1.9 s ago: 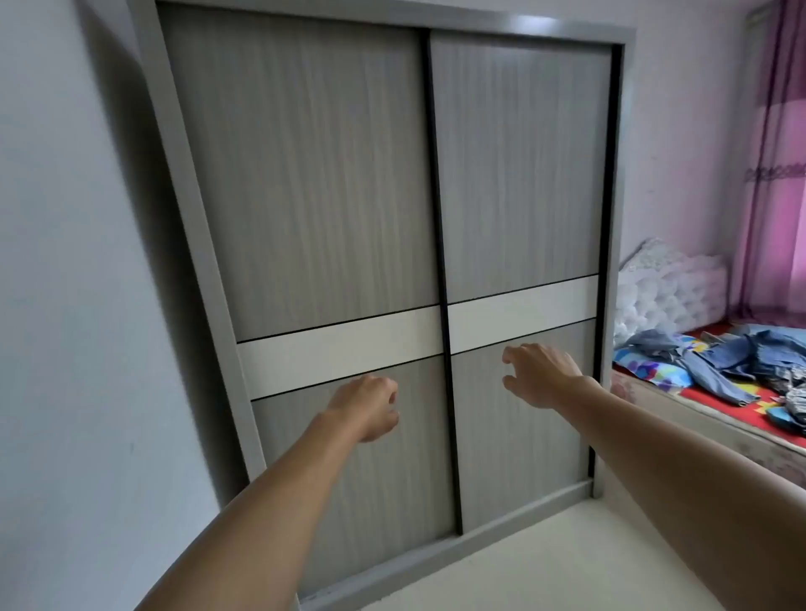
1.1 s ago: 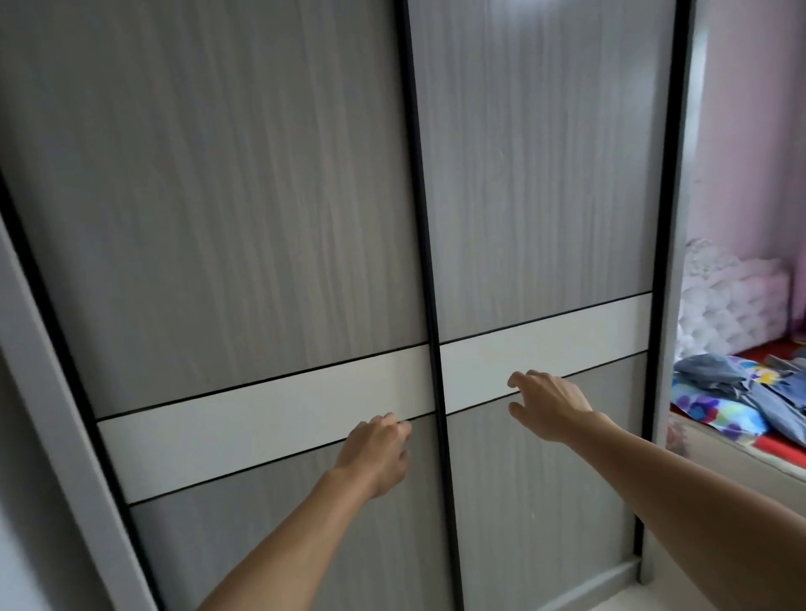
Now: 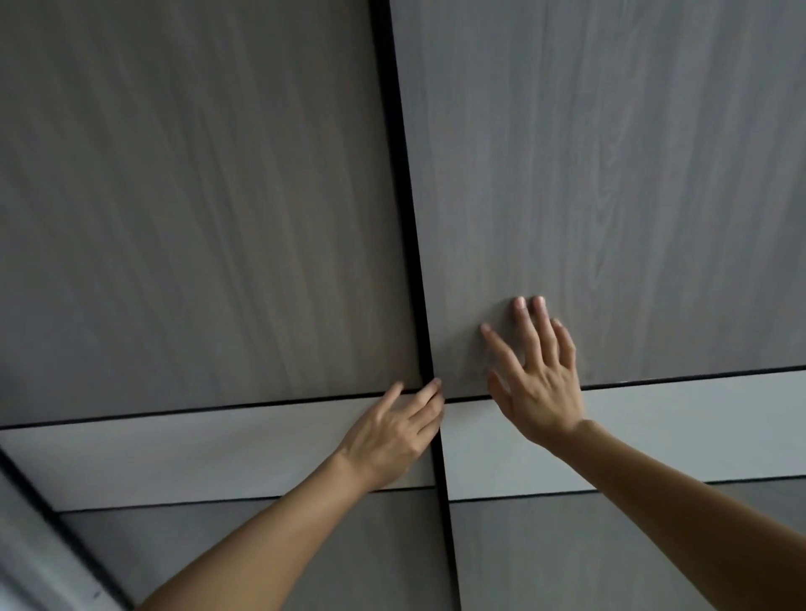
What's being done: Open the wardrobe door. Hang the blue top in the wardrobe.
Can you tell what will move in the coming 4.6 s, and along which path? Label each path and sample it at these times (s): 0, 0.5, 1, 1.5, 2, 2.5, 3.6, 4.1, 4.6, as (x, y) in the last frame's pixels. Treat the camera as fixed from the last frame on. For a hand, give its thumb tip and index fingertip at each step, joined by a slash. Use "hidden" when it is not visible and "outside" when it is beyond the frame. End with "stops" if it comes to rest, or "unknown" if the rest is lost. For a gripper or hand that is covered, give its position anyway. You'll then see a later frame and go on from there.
grey sliding wardrobe door with white stripe: (630, 340) (547, 328) (399, 349) (271, 340) (205, 347) (189, 360) (411, 472) stops
left hand: (415, 427)/(433, 411) (336, 451)/(354, 422) (196, 467)/(216, 428) (68, 478)/(87, 443) outside outside outside outside outside
right hand: (493, 369)/(490, 324) (424, 384)/(404, 345) (288, 395)/(258, 358) (168, 411)/(135, 386) (78, 427)/(49, 402) (44, 432)/(24, 408) outside unknown

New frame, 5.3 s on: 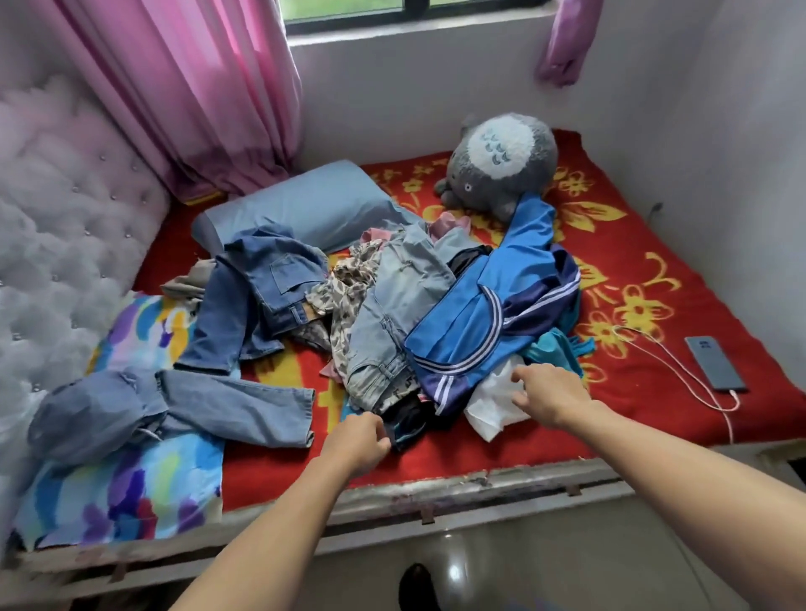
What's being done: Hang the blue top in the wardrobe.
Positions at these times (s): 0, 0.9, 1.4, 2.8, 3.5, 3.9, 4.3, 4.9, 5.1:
blue jacket with navy striped sleeves: (491, 309) (503, 301) (503, 287) hidden hidden hidden hidden hidden hidden
left hand: (387, 438)/(384, 441) (459, 357)/(450, 365) (445, 326)/(434, 323) unknown
right hand: (515, 390)/(511, 375) (497, 323)/(501, 308) (506, 312)/(508, 312) unknown

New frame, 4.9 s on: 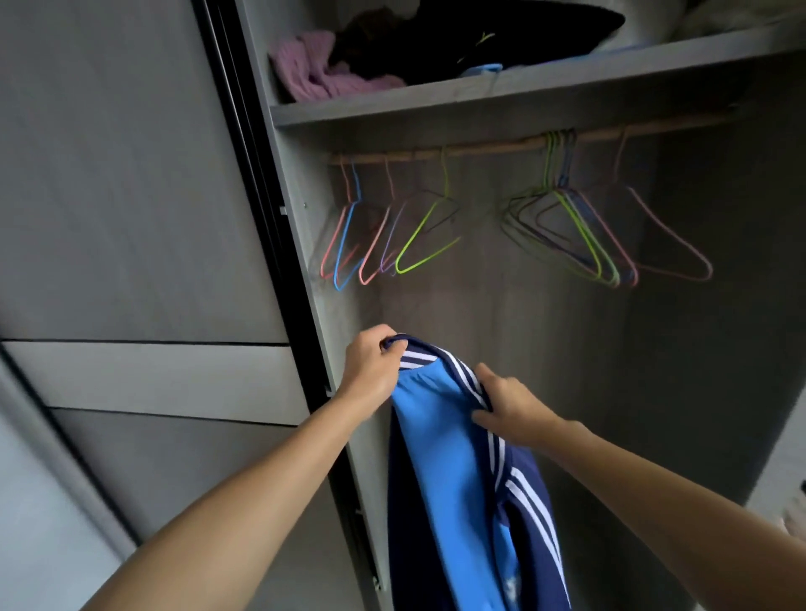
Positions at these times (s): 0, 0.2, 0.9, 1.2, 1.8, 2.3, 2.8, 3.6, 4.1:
blue jacket with navy striped sleeves: (466, 485) (458, 487) (423, 470) (399, 421) (323, 358) (332, 350) (393, 343) (411, 349) (345, 395)
pink clothes hanger: (334, 242) (334, 242) (334, 242) (334, 242) (333, 244) (388, 221) (497, 222) (459, 213) (436, 277)
blue clothes hanger: (346, 246) (346, 246) (346, 246) (346, 246) (346, 246) (410, 242) (509, 238) (514, 226) (514, 226)
bunch of green, pink and purple hangers: (409, 237) (409, 237) (409, 237) (409, 237) (409, 237) (421, 223) (498, 207) (464, 222) (464, 222)
left hand: (400, 340)/(402, 351) (376, 324)/(379, 336) (389, 393)/(378, 392) (331, 302)/(333, 306) (314, 281)/(316, 278) (333, 275)/(328, 276) (393, 253)/(389, 258) (392, 272)/(386, 278) (334, 305)/(327, 312)
right hand: (475, 414)/(478, 391) (509, 420)/(499, 415) (496, 356)/(482, 348) (436, 352)/(440, 343) (326, 218)/(329, 211) (396, 204)/(394, 205) (502, 204)/(502, 201) (463, 184)/(465, 187) (412, 229)/(422, 246)

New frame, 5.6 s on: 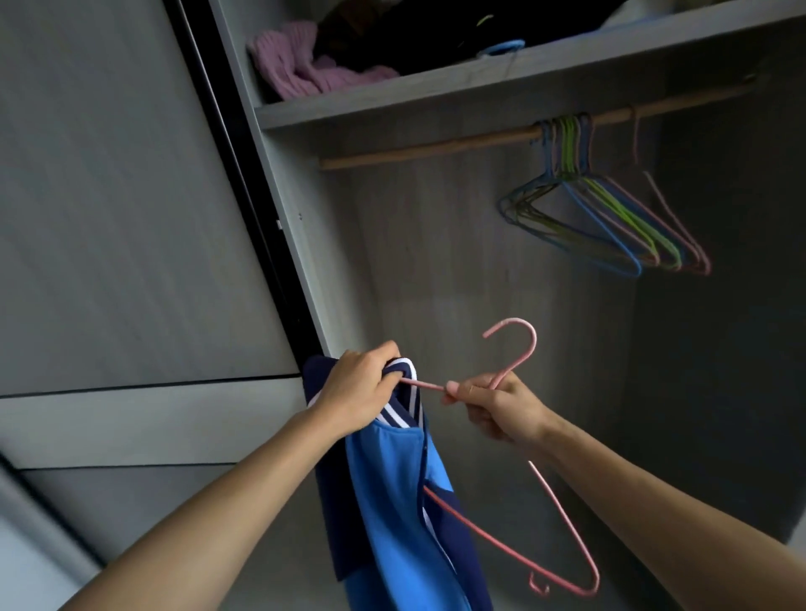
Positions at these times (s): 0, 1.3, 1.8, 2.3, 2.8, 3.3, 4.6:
blue jacket with navy striped sleeves: (390, 498) (418, 501) (465, 492) (478, 479) (462, 479) (483, 474) (471, 323)
pink clothes hanger: (497, 454) (428, 399) (453, 386) (492, 386) (475, 386) (475, 367) (445, 245)
left hand: (394, 368)/(389, 377) (358, 366)/(308, 369) (397, 361)/(356, 375) (430, 355)/(405, 361) (370, 335)/(371, 335) (361, 364)/(362, 367) (393, 263)/(389, 260)
right hand: (445, 385)/(445, 403) (548, 431)/(538, 421) (565, 378)/(572, 382) (482, 322)/(484, 342) (469, 301)/(478, 336) (486, 252)/(491, 299) (454, 233)/(452, 237)

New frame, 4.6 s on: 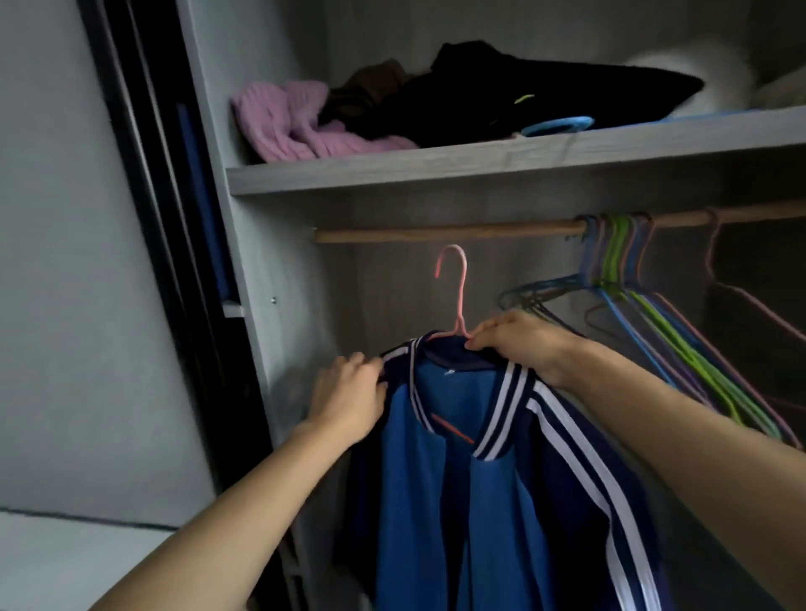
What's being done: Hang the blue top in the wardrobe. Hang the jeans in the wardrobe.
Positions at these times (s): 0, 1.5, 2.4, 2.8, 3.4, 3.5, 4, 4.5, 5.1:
blue jacket with navy striped sleeves: (485, 491) (366, 407) stops
pink clothes hanger: (456, 372) (344, 276) stops
left hand: (384, 374)/(379, 368) (468, 449)/(456, 445) unknown
right hand: (469, 348)/(466, 355) (546, 419)/(548, 418) unknown

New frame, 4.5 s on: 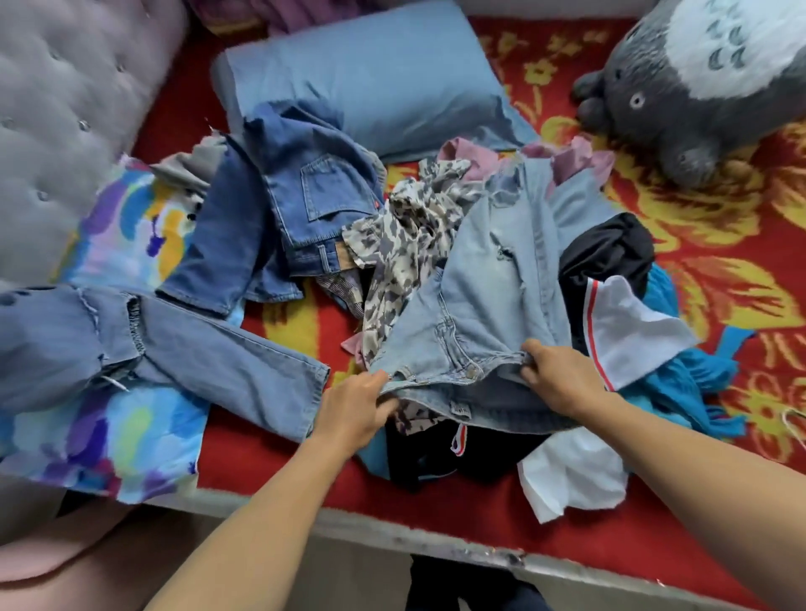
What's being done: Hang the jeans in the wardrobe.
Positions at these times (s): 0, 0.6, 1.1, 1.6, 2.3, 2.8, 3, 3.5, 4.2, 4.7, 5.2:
light blue ripped jeans: (485, 309) (342, 383) outside hidden hidden hidden hidden hidden hidden hidden hidden
left hand: (398, 396)/(386, 381) (118, 532)/outside unknown
right hand: (521, 363)/(527, 356) (536, 319)/(519, 307) unknown

